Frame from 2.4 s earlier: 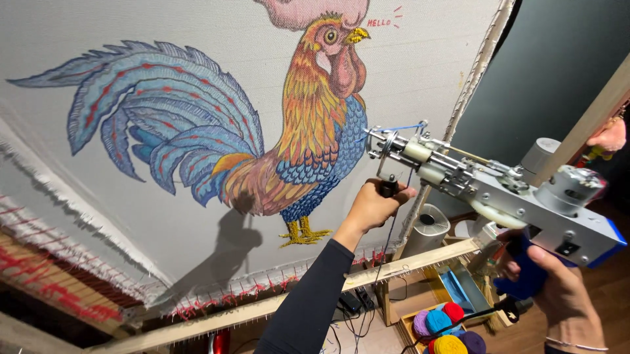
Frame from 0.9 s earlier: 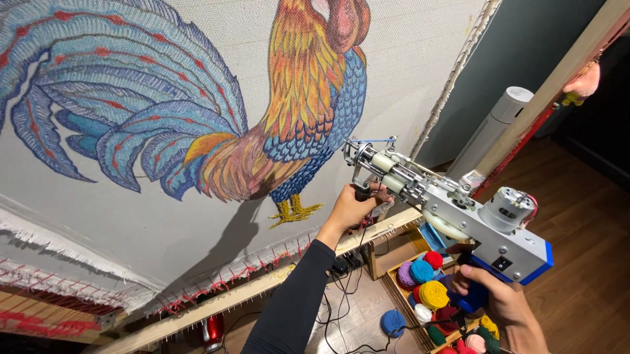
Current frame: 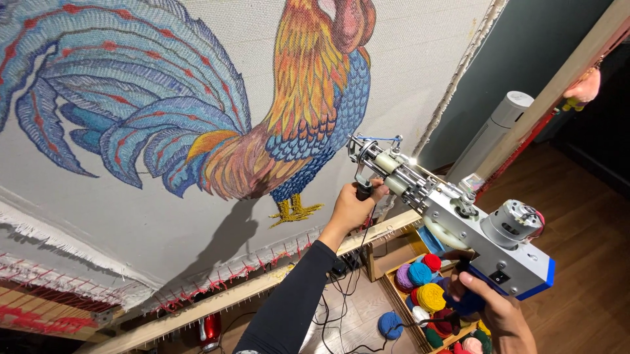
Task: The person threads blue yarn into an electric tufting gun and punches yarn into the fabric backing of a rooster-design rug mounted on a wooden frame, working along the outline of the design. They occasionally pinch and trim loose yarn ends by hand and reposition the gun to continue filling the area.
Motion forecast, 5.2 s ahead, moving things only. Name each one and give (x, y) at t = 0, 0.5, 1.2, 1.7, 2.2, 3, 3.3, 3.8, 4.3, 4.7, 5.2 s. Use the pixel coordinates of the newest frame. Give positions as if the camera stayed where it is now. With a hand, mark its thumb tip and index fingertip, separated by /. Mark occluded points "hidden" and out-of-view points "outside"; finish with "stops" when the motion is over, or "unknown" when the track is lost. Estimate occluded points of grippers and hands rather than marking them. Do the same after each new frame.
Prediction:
electric tufting gun with blue handle: (463, 226) (460, 233) (456, 235) (414, 234) (394, 230) (391, 227) stops
left hand: (386, 189)/(384, 188) (385, 198)/(386, 201) (382, 205)/(383, 205) (351, 212)/(350, 217) (330, 208)/(325, 216) (328, 206)/(322, 215) (328, 207)/(322, 216) (328, 206)/(325, 215) (328, 206)/(323, 217) (324, 205)/(318, 213) (322, 209)/(312, 218)
right hand: (467, 276)/(461, 265) (464, 281)/(459, 276) (459, 286)/(453, 286) (418, 281)/(407, 272) (394, 277)/(380, 264) (390, 276)/(376, 262) (391, 276)/(375, 262) (390, 276)/(375, 262) (391, 278)/(375, 262) (387, 276)/(372, 262) (392, 278)/(374, 265)

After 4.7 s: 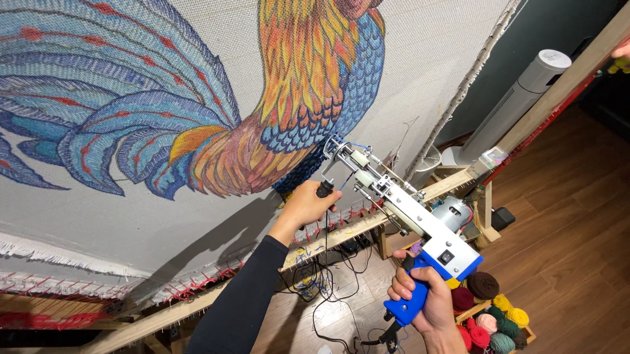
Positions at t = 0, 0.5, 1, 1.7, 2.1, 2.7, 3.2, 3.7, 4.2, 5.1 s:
electric tufting gun with blue handle: (415, 215) (417, 217) (419, 217) (414, 216) (398, 207) (393, 206) (395, 200) (399, 201) (402, 204) (387, 210)
left hand: (342, 193)/(335, 201) (339, 197)/(328, 207) (340, 197)/(329, 210) (336, 195)/(326, 208) (322, 182)/(314, 187) (316, 180)/(306, 181) (322, 175)/(309, 179) (329, 174)/(316, 182) (340, 170)/(329, 182) (348, 166)/(341, 176)
right hand: (415, 271)/(397, 255) (421, 274)/(400, 258) (423, 276)/(401, 259) (419, 273)/(396, 258) (390, 262)/(372, 247) (385, 255)/(375, 249) (384, 251)/(372, 240) (389, 252)/(376, 238) (394, 256)/(386, 239) (389, 265)/(390, 259)

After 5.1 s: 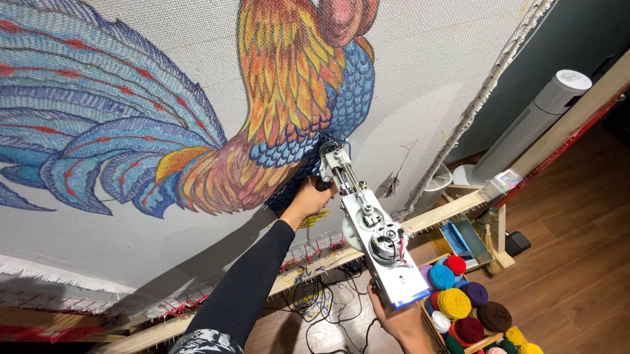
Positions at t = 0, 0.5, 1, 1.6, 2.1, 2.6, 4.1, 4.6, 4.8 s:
electric tufting gun with blue handle: (374, 231) (376, 236) (437, 255) (430, 256) (402, 251) (390, 245) (369, 219) stops
left hand: (338, 185)/(332, 194) (341, 185)/(331, 197) (370, 208)/(372, 213) (357, 219)/(363, 223) (332, 225)/(328, 231) (315, 220)/(312, 226) (300, 193)/(294, 199) (308, 189)/(308, 195) (311, 188)/(312, 194)
right hand: (371, 289)/(372, 283) (371, 291)/(375, 284) (432, 312)/(431, 291) (431, 317)/(421, 299) (399, 314)/(383, 284) (388, 308)/(369, 280) (352, 275)/(341, 264) (354, 276)/(346, 266) (356, 278)/(350, 268)

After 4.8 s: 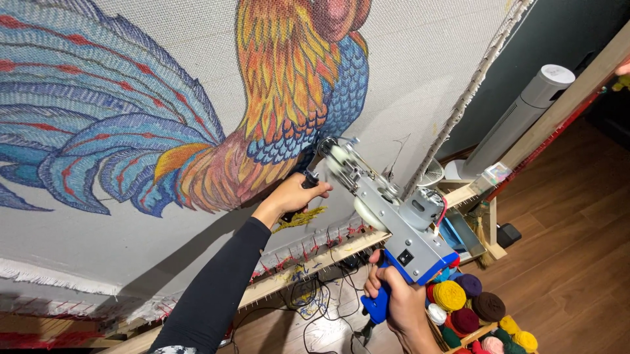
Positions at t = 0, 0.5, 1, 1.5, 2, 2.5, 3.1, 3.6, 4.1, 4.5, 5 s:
electric tufting gun with blue handle: (389, 216) (407, 225) (463, 229) (439, 228) (424, 231) (423, 239) (424, 239) (418, 237) stops
left hand: (328, 186)/(327, 193) (351, 192)/(345, 176) (385, 193)/(389, 195) (362, 211)/(363, 215) (352, 212)/(348, 219) (352, 219)/(341, 229) (356, 217)/(344, 227) (347, 216)/(337, 223) (344, 212)/(331, 225) (342, 213)/(328, 224) (341, 211)/(327, 222)
right hand: (380, 271)/(373, 261) (407, 278)/(404, 272) (466, 289)/(455, 271) (444, 288)/(421, 266) (431, 290)/(407, 270) (429, 299)/(406, 278) (430, 301)/(406, 279) (426, 300)/(401, 280) (420, 299)/(396, 279) stops

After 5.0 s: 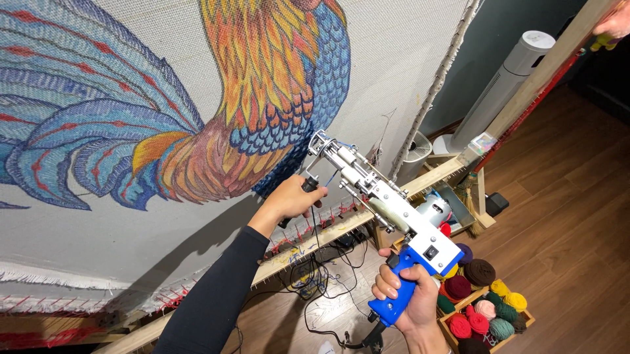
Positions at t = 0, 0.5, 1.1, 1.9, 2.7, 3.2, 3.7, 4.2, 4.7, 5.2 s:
electric tufting gun with blue handle: (400, 209) (390, 204) (386, 188) (391, 194) (445, 210) (448, 215) (420, 208) (412, 207) (387, 192) (391, 194)
left hand: (327, 191)/(314, 203) (317, 182)/(307, 190) (314, 170)/(304, 174) (328, 164)/(331, 167) (375, 182)/(376, 172) (372, 187)/(377, 189) (340, 199)/(341, 203) (331, 199)/(329, 206) (321, 178)/(311, 184) (327, 167)/(330, 171)
right hand: (405, 270)/(383, 253) (387, 261)/(366, 244) (379, 245)/(368, 237) (383, 249)/(375, 238) (450, 272)/(441, 260) (453, 280)/(435, 251) (427, 271)/(401, 249) (419, 271)/(392, 249) (381, 250)/(367, 240) (384, 250)/(374, 238)

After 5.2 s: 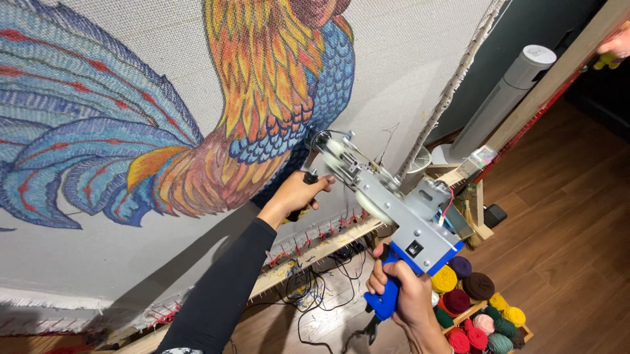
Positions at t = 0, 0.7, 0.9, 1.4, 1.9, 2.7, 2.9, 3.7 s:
electric tufting gun with blue handle: (394, 208) (402, 202) (405, 205) (411, 206) (467, 211) (508, 206) (508, 209) (502, 208)
left hand: (330, 181)/(332, 184) (332, 182)/(326, 192) (337, 177)/(337, 183) (348, 176)/(347, 177) (392, 186)/(392, 192) (322, 142)/(326, 141) (345, 155)/(347, 159) (336, 144)/(330, 147)
right hand: (388, 266)/(378, 253) (397, 261)/(383, 254) (400, 264)/(388, 253) (413, 265)/(403, 248) (480, 278)/(470, 265) (524, 278)/(492, 248) (524, 280)/(491, 250) (516, 279)/(489, 254)

